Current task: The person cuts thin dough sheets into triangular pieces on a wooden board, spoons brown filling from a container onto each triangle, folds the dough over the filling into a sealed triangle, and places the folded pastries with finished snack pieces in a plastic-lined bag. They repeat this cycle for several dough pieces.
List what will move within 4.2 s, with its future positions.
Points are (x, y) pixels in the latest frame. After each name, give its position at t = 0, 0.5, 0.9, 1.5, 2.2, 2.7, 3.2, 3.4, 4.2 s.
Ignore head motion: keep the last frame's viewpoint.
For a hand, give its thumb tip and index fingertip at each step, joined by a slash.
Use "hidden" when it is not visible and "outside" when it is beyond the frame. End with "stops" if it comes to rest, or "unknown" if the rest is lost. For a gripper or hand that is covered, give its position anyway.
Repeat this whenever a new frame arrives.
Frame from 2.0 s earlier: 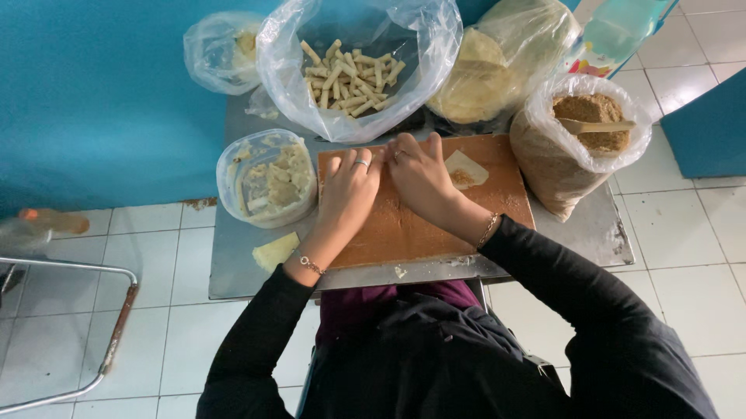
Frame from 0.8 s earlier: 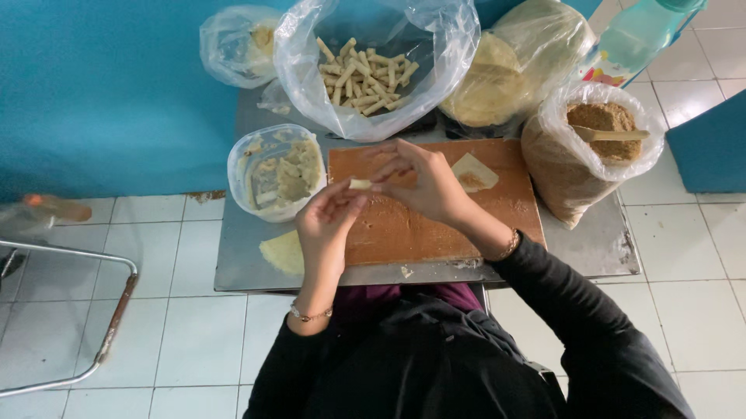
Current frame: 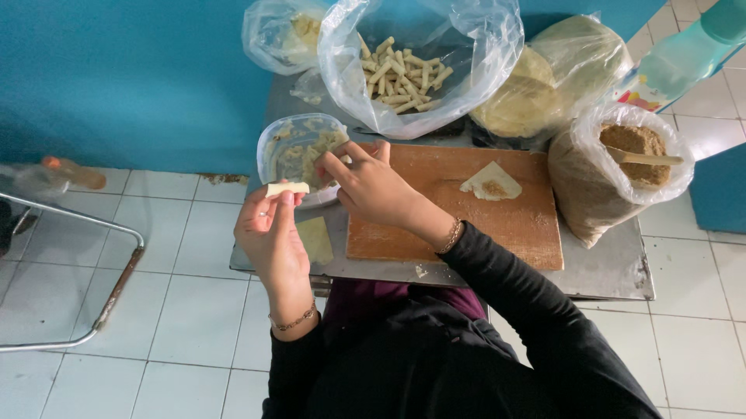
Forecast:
small rolled pastry: (288, 189) (292, 187) (316, 190) (343, 202) (350, 209) (352, 214) (362, 218) (366, 218) (372, 222)
left hand: (287, 194)/(282, 183) (292, 192)/(286, 182) (314, 197)/(308, 186) (342, 208)/(341, 201) (348, 218)/(346, 210) (356, 223)/(348, 212) (360, 225)/(355, 213) (363, 226)/(358, 213) (375, 234)/(372, 226)
right hand: (347, 189)/(324, 170) (349, 187)/(326, 167) (388, 204)/(381, 163) (387, 222)/(400, 193) (398, 222)/(409, 216) (402, 233)/(420, 235) (408, 232)/(424, 231) (415, 232)/(436, 231) (419, 238)/(432, 258)

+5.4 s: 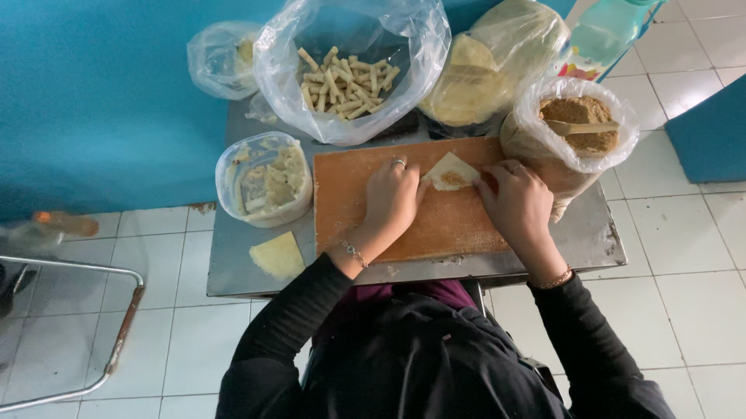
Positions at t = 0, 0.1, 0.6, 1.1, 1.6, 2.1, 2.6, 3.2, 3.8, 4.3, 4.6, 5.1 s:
left hand: (425, 181)/(412, 177) (424, 182)/(415, 177) (444, 170)/(442, 168) (448, 176)/(448, 170) (444, 185)/(449, 178) (442, 193)/(442, 182) (447, 193)/(444, 180) (448, 175)/(442, 170) (440, 182)/(439, 175) (437, 175)/(441, 169) stops
right hand: (478, 181)/(487, 172) (476, 179)/(484, 173) (473, 177)/(480, 162) (464, 176)/(476, 143) (466, 184)/(469, 141) (463, 195)/(453, 145) (457, 185)/(456, 153) (457, 176)/(455, 164) (456, 180)/(458, 174) (459, 174)/(451, 169) (462, 178)/(455, 165) (459, 173)/(450, 158)

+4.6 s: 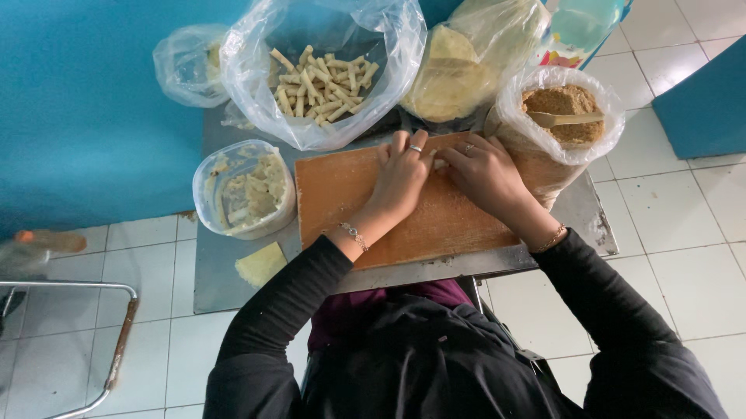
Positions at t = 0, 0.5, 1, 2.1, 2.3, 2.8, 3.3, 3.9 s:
dough wrapper with brown filling: (438, 163) hidden hidden (431, 142) (433, 142) (431, 139) (371, 46) (372, 55)
plain triangular dough sheet: (261, 264) (261, 264) (261, 264) (261, 264) (261, 264) (271, 270) (252, 264) (373, 249)
left hand: (425, 169)/(430, 161) (422, 171)/(425, 160) (417, 160)/(420, 155) (250, 265)/(243, 253) (267, 269)/(252, 256) (277, 266)/(255, 258) (271, 253)/(256, 241) (380, 245)/(372, 225)
right hand: (451, 172)/(443, 158) (448, 166)/(437, 151) (445, 169)/(436, 147) (449, 143)/(434, 125) (447, 138)/(436, 135) (441, 139)/(436, 132) (373, 145)/(359, 102) (405, 251)/(406, 232)

